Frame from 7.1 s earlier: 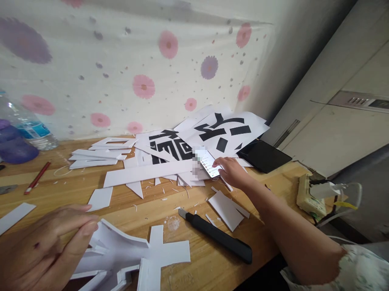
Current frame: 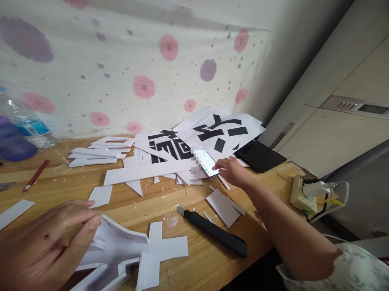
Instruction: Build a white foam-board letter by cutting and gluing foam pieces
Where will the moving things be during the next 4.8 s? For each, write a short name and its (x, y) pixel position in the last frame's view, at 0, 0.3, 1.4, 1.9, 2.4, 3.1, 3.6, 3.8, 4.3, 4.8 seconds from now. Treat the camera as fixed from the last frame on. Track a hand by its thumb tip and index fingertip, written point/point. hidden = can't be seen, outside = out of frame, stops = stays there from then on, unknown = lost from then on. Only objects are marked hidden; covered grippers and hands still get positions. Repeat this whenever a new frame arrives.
black utility knife: (214, 232) (214, 232) (214, 232) (207, 227) (212, 209) (211, 208) (204, 210) (202, 213) (202, 215) (209, 239)
white foam-board letter with raised walls: hidden hidden hidden (101, 270) (95, 271) (94, 272) (92, 267) (91, 270) (90, 284) (90, 284)
right hand: (222, 169)/(215, 171) (224, 168)/(216, 166) (229, 165)/(221, 161) (211, 224)/(207, 220) (219, 228)/(210, 209) (217, 220)/(211, 205) (210, 224)/(203, 207) (210, 225)/(202, 209) (213, 232)/(206, 220) (238, 271)/(231, 261)

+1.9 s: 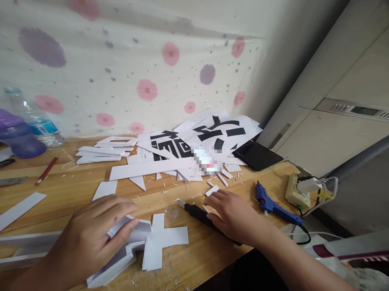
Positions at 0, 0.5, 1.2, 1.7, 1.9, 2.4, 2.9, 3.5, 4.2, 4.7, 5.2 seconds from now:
black utility knife: (207, 219) (211, 204) (210, 203) (204, 204) (202, 207) (201, 207) (208, 225) (211, 259) (205, 268) (200, 270) (199, 278)
white foam-board letter with raised walls: (114, 244) (109, 246) (107, 247) (105, 245) (104, 248) (104, 256) stops
left hand: (132, 218)/(137, 211) (144, 235)/(149, 225) (142, 249)/(153, 223) (136, 257)/(153, 218) (136, 254)/(153, 221) (149, 198)/(147, 190) (180, 233)/(165, 231) (180, 289)/outside outside outside outside
right hand: (210, 214)/(207, 211) (217, 218)/(209, 202) (215, 212)/(210, 198) (209, 215)/(203, 200) (209, 217)/(202, 202) (211, 219)/(205, 208) (232, 247)/(226, 237) outside/(240, 290) outside outside outside

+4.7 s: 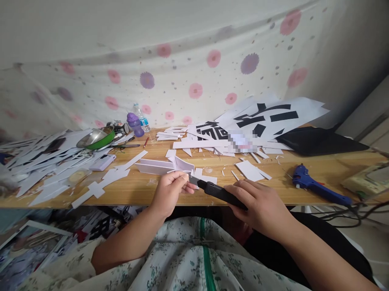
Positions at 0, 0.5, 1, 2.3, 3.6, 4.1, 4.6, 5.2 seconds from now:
black utility knife: (221, 193) (220, 196) (221, 197) (217, 197) (215, 198) (215, 198) (215, 198) (221, 194)
left hand: (191, 174)/(190, 183) (195, 181)/(190, 186) (195, 184)/(190, 189) (189, 186)/(188, 189) (189, 188)/(188, 189) (192, 187)/(189, 191) (191, 188)/(190, 190) (197, 183)/(197, 187)

